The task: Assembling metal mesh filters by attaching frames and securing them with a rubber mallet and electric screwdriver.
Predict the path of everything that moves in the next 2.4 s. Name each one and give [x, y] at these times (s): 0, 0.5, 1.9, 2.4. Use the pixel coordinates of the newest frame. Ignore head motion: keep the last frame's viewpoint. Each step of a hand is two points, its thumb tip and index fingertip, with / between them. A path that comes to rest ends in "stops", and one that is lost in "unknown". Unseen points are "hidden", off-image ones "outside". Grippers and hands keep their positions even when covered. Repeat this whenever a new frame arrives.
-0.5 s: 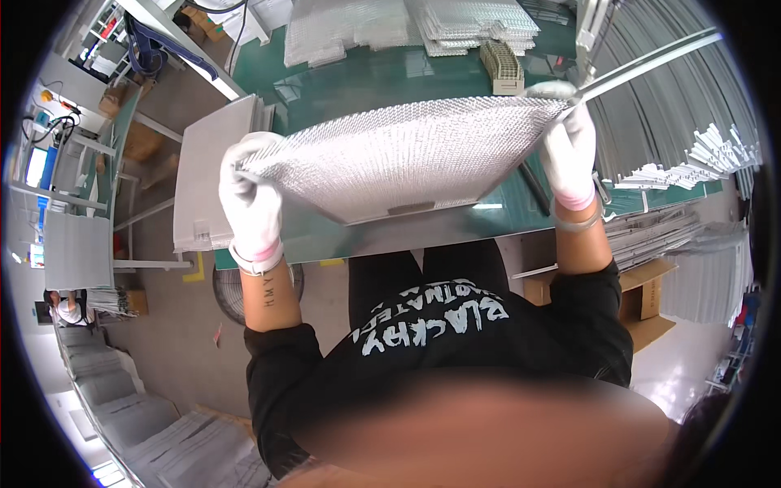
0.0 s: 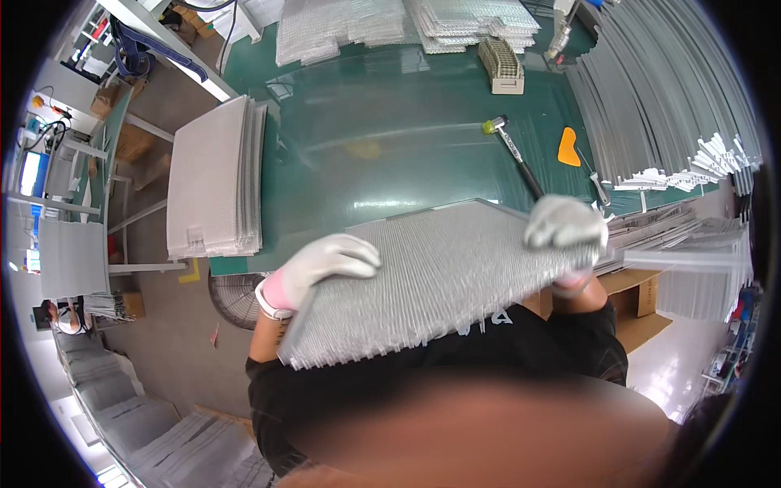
metal mesh filter with partly attached frame: [433, 274] [442, 297] [399, 167] [401, 148]
left hand: [343, 299]/[368, 274] [366, 281]/[397, 251] [354, 213]/[303, 189] [362, 216]/[322, 196]
right hand: [576, 264]/[554, 249] [553, 328]/[552, 295] [528, 121]/[528, 115] [518, 94]/[530, 111]

